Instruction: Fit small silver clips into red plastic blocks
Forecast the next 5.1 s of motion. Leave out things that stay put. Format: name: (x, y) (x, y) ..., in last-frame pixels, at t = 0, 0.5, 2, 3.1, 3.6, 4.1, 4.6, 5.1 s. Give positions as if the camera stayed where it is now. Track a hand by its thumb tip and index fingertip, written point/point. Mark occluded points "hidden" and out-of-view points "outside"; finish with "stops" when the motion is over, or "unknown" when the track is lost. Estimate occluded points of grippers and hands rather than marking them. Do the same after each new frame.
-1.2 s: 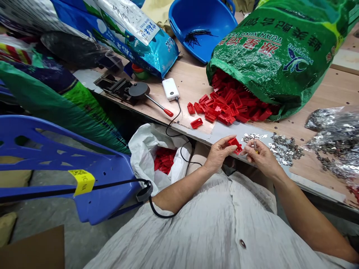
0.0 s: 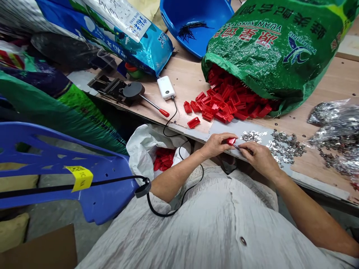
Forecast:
red plastic block: (231, 141) (230, 141) (168, 151) hidden hidden hidden hidden hidden
red plastic block: (194, 123) (194, 123) (194, 123) (196, 118) (222, 140) (232, 149) (239, 155) (239, 158)
small yellow-handled screwdriver: (242, 148) (238, 148) hidden hidden (265, 147) (261, 151) (254, 153) (252, 157)
left hand: (235, 149)/(239, 139) (236, 148)/(238, 140) (177, 153)/(173, 144) (200, 123)/(198, 113) (221, 145)/(226, 132) (239, 161)/(234, 138) (243, 166)/(243, 144) (241, 164)/(245, 148)
right hand: (242, 150)/(236, 148) (239, 148)/(235, 149) (273, 152)/(271, 152) (268, 153)/(270, 150) (260, 151)/(260, 149) (254, 154)/(254, 153) (250, 152)/(245, 152) (248, 156)/(242, 156)

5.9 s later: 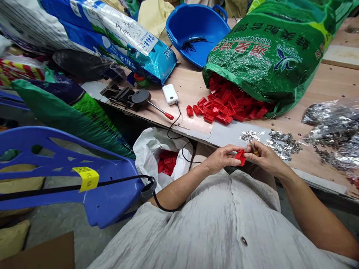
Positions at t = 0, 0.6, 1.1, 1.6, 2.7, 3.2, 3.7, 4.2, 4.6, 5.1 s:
red plastic block: (240, 157) (239, 154) (239, 158) (235, 151) (234, 146) (237, 145) (237, 144) (236, 147) (229, 142) (230, 142)
small yellow-handled screwdriver: (255, 152) (256, 153) (254, 157) (259, 153) (270, 136) (259, 147) (257, 147) (252, 149) (243, 148) (241, 149)
left hand: (243, 164)/(246, 150) (244, 160)/(245, 150) (244, 165)/(243, 156) (234, 155)/(234, 146) (235, 149)/(233, 139) (239, 149)/(239, 136) (238, 147)/(239, 135) (242, 153)/(240, 143) (233, 148)/(236, 139) (232, 148)/(237, 140)
right hand: (244, 153)/(248, 154) (244, 151)/(250, 151) (244, 159)/(244, 153) (249, 153)/(247, 147) (264, 138)/(261, 137) (247, 147)/(249, 147) (246, 148)/(247, 148) (241, 150)/(244, 148) (241, 151)/(237, 148) (241, 150)/(236, 150)

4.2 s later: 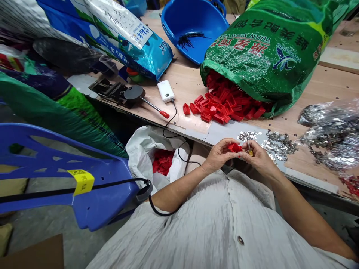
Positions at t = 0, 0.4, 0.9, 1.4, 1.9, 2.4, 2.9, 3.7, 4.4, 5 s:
red plastic block: (234, 148) (227, 142) (228, 143) (227, 144) (230, 149) (232, 149) (228, 149) hidden hidden hidden
red plastic block: hidden hidden hidden hidden hidden hidden hidden hidden (219, 110) (225, 132)
small yellow-handled screwdriver: (250, 150) (240, 149) (238, 150) (238, 149) (241, 150) (242, 150) (239, 147) hidden hidden (264, 140)
left hand: (240, 155)/(238, 143) (231, 148)/(234, 139) (230, 148)/(235, 140) (231, 150)/(232, 142) (229, 142)/(227, 146) (228, 142)/(233, 145) (225, 142)/(225, 146) (185, 147)/(184, 138) (223, 114)/(222, 108) (224, 129)/(218, 133)
right hand: (239, 151)/(242, 149) (239, 151)/(235, 148) (238, 151)/(234, 150) (237, 150)/(234, 148) (239, 153)/(232, 143) (240, 153)/(232, 144) (241, 148)/(233, 143) (259, 133)/(258, 133) (260, 137)/(259, 136) (255, 142)/(255, 141)

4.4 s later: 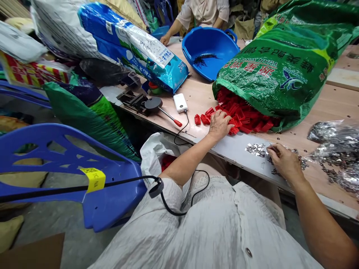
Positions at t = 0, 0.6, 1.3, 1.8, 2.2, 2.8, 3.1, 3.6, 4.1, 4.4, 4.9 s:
red plastic block: (229, 122) (234, 143) (243, 159) (244, 161) (244, 163) (245, 166) (245, 167) (245, 165) (245, 170) (245, 173) (241, 163)
small yellow-handled screwdriver: hidden (272, 153) (261, 159) (257, 164) (258, 164) (261, 164) (261, 165) (262, 165) (260, 169) (258, 170) (277, 156)
left hand: (232, 126)/(231, 120) (234, 141)/(228, 144) (247, 164)/(243, 160) (244, 164)/(248, 158) (246, 165)/(249, 161) (248, 168)/(251, 165) (250, 169)/(251, 165) (251, 169)/(248, 163) (253, 176)/(248, 168) (250, 182)/(246, 170) (245, 170)/(238, 159)
right hand: (269, 150)/(268, 149) (264, 154)/(263, 154) (254, 160)/(252, 160) (252, 163)/(249, 163) (253, 164)/(247, 163) (251, 164)/(254, 164) (250, 165)/(255, 165) (252, 164)/(255, 165) (251, 169)/(254, 167) (252, 174)/(252, 170) (266, 156)/(265, 154)

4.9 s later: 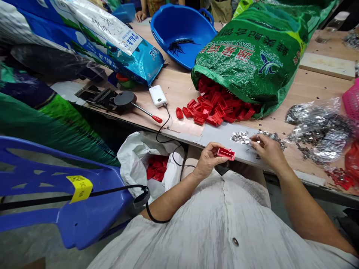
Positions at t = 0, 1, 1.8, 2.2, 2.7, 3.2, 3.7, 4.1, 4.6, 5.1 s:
red plastic block: (226, 154) (225, 147) (227, 149) (223, 144) stops
small yellow-handled screwdriver: (260, 142) (253, 140) (244, 153) (239, 146) (234, 150) (232, 150) (230, 150) (234, 151) (231, 151) (230, 151)
left hand: (230, 160)/(223, 150) (228, 150)/(226, 137) (229, 150)/(231, 138) (229, 152)/(228, 138) (225, 150)/(228, 142) (224, 150)/(228, 143) (226, 151)/(227, 144) (226, 153)/(226, 143) (226, 152)/(230, 143) (225, 153)/(229, 145)
right hand: (250, 143)/(249, 142) (244, 143)/(242, 141) (235, 157)/(233, 153) (239, 151)/(231, 145) (233, 152)/(228, 150) (232, 151)/(228, 150) (231, 151)/(227, 149) (235, 154)/(230, 151) (232, 152)/(228, 151) (232, 152)/(228, 152)

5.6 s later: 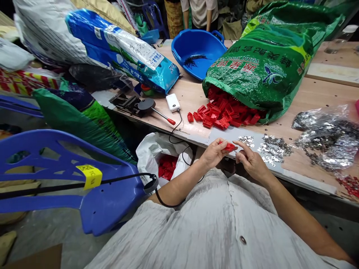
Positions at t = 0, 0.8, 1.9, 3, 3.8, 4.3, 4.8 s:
red plastic block: (229, 147) (230, 150) (197, 147) hidden hidden hidden hidden
left hand: (229, 141)/(225, 145) (227, 143)/(230, 145) (200, 145)/(196, 145) (225, 134)/(228, 129) (225, 129)/(227, 122) (225, 129)/(227, 124) (224, 128)/(227, 127)
right hand: (238, 153)/(233, 143) (236, 153)/(232, 146) (263, 143)/(260, 142) (267, 138)/(266, 138) (267, 139)/(265, 139) (263, 141)/(261, 140) (270, 137)/(268, 136)

